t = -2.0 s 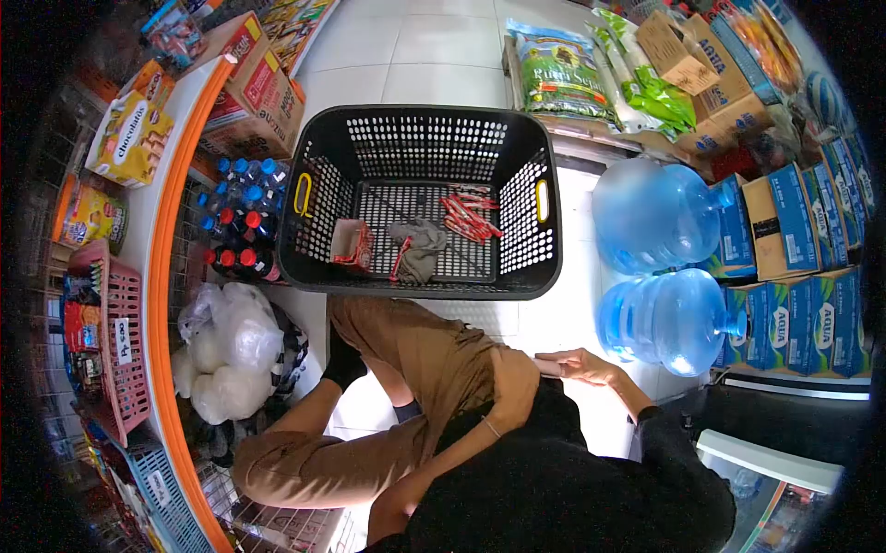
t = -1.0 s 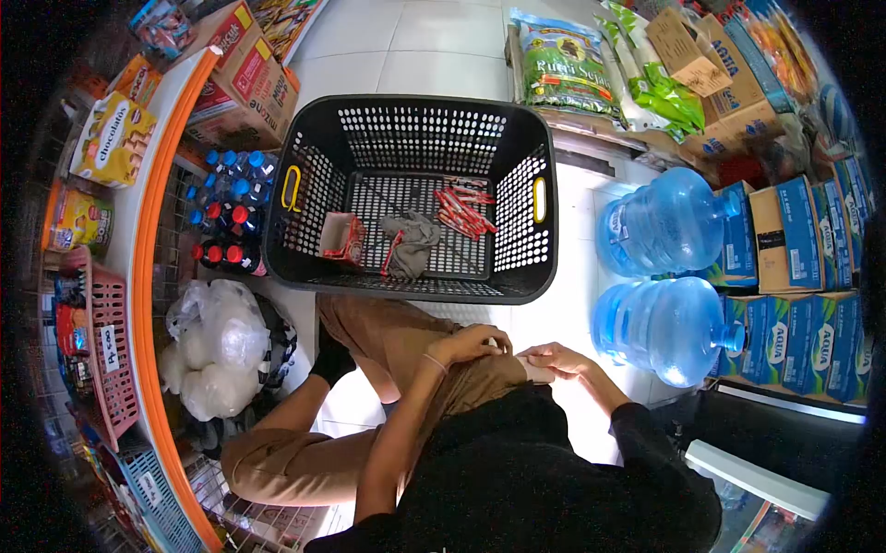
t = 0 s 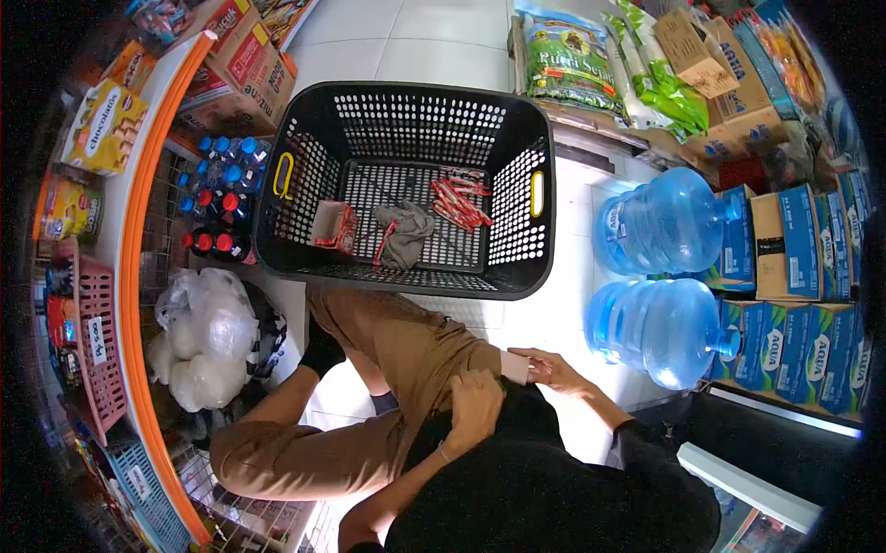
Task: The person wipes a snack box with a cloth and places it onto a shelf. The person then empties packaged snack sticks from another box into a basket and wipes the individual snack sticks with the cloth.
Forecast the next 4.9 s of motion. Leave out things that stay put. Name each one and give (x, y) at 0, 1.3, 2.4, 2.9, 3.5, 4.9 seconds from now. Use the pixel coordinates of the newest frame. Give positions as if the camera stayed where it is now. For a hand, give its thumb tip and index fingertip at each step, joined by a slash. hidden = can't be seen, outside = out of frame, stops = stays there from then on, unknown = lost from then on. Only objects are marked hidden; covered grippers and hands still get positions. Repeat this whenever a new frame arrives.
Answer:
pale pink phone: (515, 366) (522, 384) (519, 373) (527, 374) (515, 365) (527, 369)
left hand: (499, 393)/(480, 383) (521, 416)/(527, 411) (515, 386)/(495, 381) (518, 393)/(502, 388) (506, 377)/(497, 377) (502, 374)/(520, 366)
right hand: (524, 379)/(512, 350) (525, 398)/(514, 373) (528, 366)/(515, 366) (529, 370)/(531, 369) (515, 379)/(518, 361) (519, 384)/(521, 365)

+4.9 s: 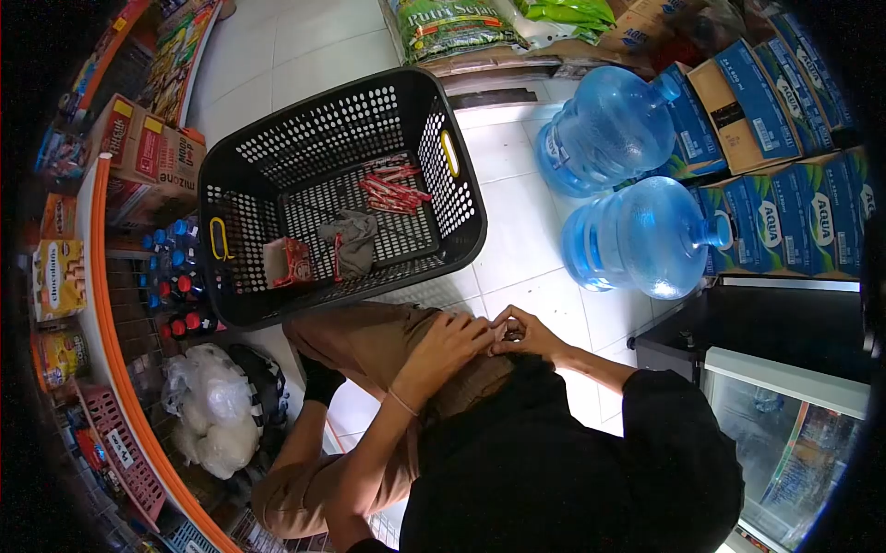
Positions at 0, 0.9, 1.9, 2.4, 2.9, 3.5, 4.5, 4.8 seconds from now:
left hand: (471, 347)/(486, 333) (474, 380)/(470, 365) (493, 386)/(494, 374) (492, 383)/(492, 379) (490, 375)/(489, 367) (496, 379)/(494, 374) (361, 408)/(355, 406) (314, 453)/(311, 450)
right hand: (495, 351)/(493, 329) (488, 349)/(485, 327) (490, 359)/(500, 337) (493, 361)/(488, 338) (461, 357)/(450, 343) (481, 348)/(472, 340) (484, 348)/(484, 334) (526, 290)/(532, 280)

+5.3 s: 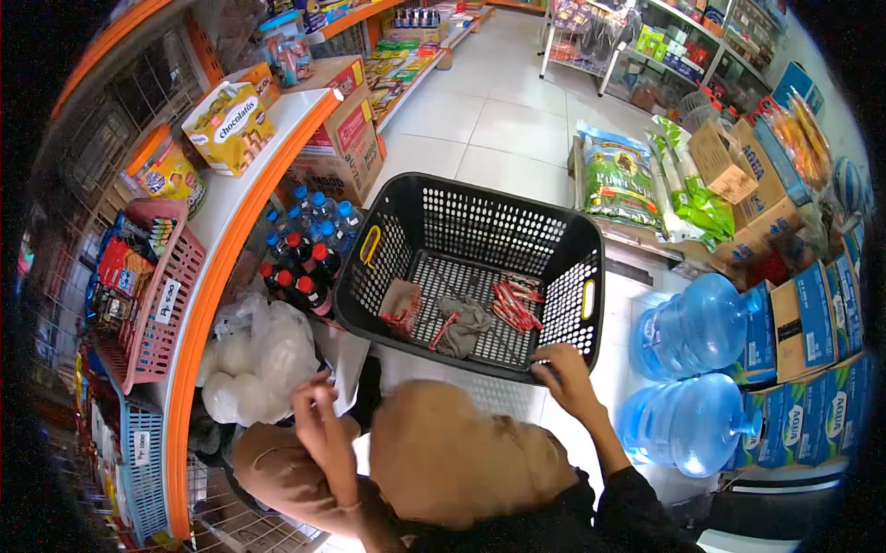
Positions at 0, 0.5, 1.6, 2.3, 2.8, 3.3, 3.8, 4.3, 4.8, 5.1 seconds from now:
grey cloth: (462, 325) (462, 325) (453, 330) (456, 269) (442, 308) (466, 270) (432, 289) (480, 334) (460, 332) (452, 334)
red and white snack stick: (443, 330) (443, 330) hidden hidden (434, 336) (415, 315) (387, 318) hidden hidden hidden
left hand: (322, 391)/(328, 391) (441, 345)/(435, 347) (411, 307)/(408, 301) (387, 300)/(399, 295) (435, 331)/(433, 313) (429, 316)/(423, 305) (378, 301)/(381, 295) (397, 320)/(393, 313) (391, 324)/(382, 314) (396, 315)/(389, 305)
right hand: (536, 370)/(540, 359) (478, 381)/(465, 355) (472, 327)/(459, 315) (468, 272)/(460, 283) (432, 318)/(430, 331) (457, 280)/(454, 296) (431, 327)/(433, 314) (482, 351)/(481, 344) (476, 351)/(471, 342) (474, 356)/(468, 343)

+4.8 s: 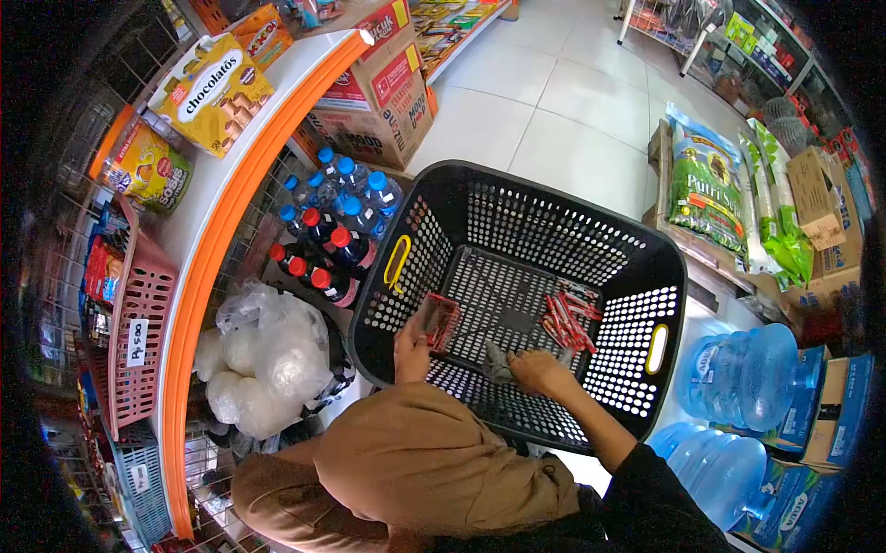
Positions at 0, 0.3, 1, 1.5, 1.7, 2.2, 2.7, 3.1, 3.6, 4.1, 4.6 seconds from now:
grey cloth: (504, 366) (493, 365) (517, 370) (517, 370) (517, 370) (509, 364) (471, 352) (488, 338) (505, 321) (503, 319) (484, 343)
red and white snack stick: hidden hidden (552, 303) (487, 338) (470, 318) (434, 306) (478, 324) (483, 326) (488, 330) (504, 326) (494, 329)
left hand: (423, 329)/(414, 314) (430, 325)/(422, 309) (430, 325)/(425, 310) (480, 351)/(483, 333) (464, 334)/(468, 329) (432, 316)/(445, 336) (464, 339)/(472, 353) (472, 342)/(480, 354) (476, 346)/(480, 355) (471, 346)/(477, 353) (461, 332)/(460, 324)
right hand: (517, 375)/(514, 362) (514, 378)/(510, 360) (553, 316)/(555, 319) (527, 314)/(512, 335) (515, 298)/(511, 296) (506, 346)/(504, 344) (473, 352)/(474, 327) (491, 324)/(500, 307) (505, 318)/(514, 298) (508, 317)/(511, 305) (482, 343)/(486, 328)

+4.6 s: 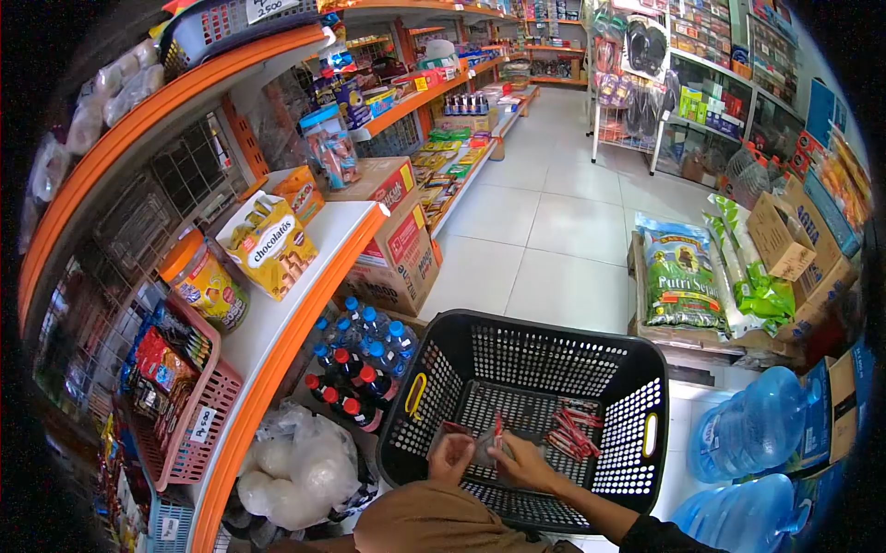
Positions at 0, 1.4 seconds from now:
grey cloth: (489, 448) (510, 441)
red and white snack stick: (498, 440) (445, 446)
left hand: (472, 444)/(470, 439) (452, 443)/(447, 439)
right hand: (489, 451)/(492, 441) (510, 424)/(512, 423)

